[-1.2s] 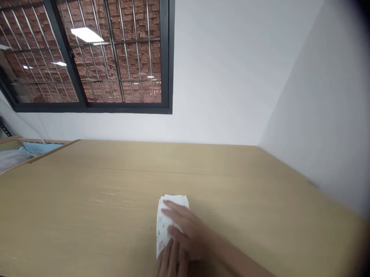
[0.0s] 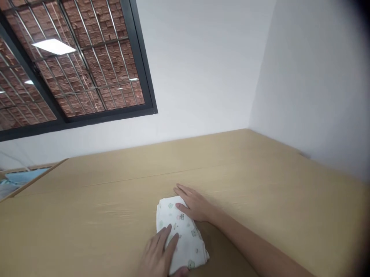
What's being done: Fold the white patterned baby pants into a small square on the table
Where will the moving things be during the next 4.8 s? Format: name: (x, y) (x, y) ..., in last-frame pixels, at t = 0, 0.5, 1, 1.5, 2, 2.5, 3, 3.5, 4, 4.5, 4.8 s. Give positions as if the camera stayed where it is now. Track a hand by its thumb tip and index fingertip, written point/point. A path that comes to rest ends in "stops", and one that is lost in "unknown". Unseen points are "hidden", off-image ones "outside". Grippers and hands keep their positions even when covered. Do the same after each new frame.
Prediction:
white patterned baby pants: (182, 233) (179, 226) (176, 219) (175, 220) (174, 221) (166, 214) (169, 203) (171, 206) stops
left hand: (183, 264)/(178, 237) (174, 205)/(172, 212) (165, 199)/(161, 208) (164, 202)/(163, 207) (161, 201)/(161, 201) (156, 196)/(156, 201) (166, 221)/(167, 216) (163, 202)/(164, 208) (157, 208)/(163, 193) (171, 218)/(168, 197) (173, 218)/(167, 197)
right hand: (178, 204)/(174, 190) (179, 205)/(176, 198) (179, 203)/(176, 195) (178, 201)/(176, 196) (179, 202)/(177, 204) (180, 231)/(173, 220) (181, 204)/(182, 206) (181, 195)/(182, 200) (180, 194)/(177, 184) (168, 212)/(163, 195) (169, 212)/(165, 195)

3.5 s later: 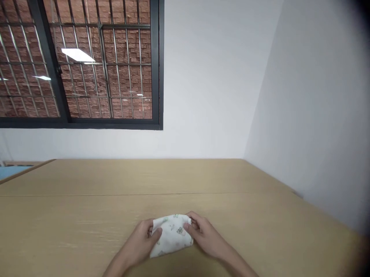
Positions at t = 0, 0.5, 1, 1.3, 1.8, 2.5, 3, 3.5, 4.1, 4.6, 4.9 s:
white patterned baby pants: (171, 235) (170, 234) (167, 234) (168, 235) (168, 235) (168, 235) (168, 234) (168, 229) (173, 224) (176, 236) (176, 239)
left hand: (162, 227)/(161, 236) (153, 234)/(161, 217) (167, 250)/(165, 222) (169, 251)/(165, 222) (170, 249)/(164, 222) (169, 251)/(164, 222) (169, 256)/(165, 220) (162, 252)/(167, 221) (162, 227)/(166, 225) (167, 245)/(168, 223) (163, 244)/(169, 224)
right hand: (184, 223)/(184, 228) (181, 220)/(179, 207) (167, 242)/(162, 219) (167, 241)/(164, 219) unknown

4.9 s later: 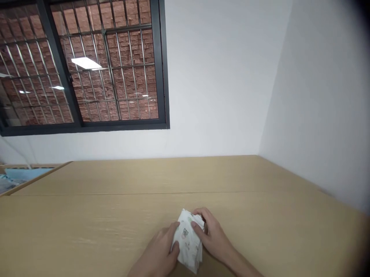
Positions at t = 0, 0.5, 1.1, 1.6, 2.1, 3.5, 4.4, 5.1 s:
white patterned baby pants: (189, 239) (189, 240) (192, 244) (192, 245) (191, 245) (193, 238) (197, 244) (193, 247)
left hand: (175, 244)/(181, 224) (180, 245)/(183, 228) (182, 254)/(187, 234) (183, 250)/(186, 233) (181, 246)/(185, 231) outside (191, 251)/(193, 249) (185, 238)/(179, 245)
right hand: (194, 219)/(193, 216) (194, 221)/(192, 217) (199, 222)/(196, 222) (200, 222)/(196, 224) (199, 221)/(196, 224) (181, 275)/(164, 259) (201, 213)/(196, 206) (196, 225)/(199, 230)

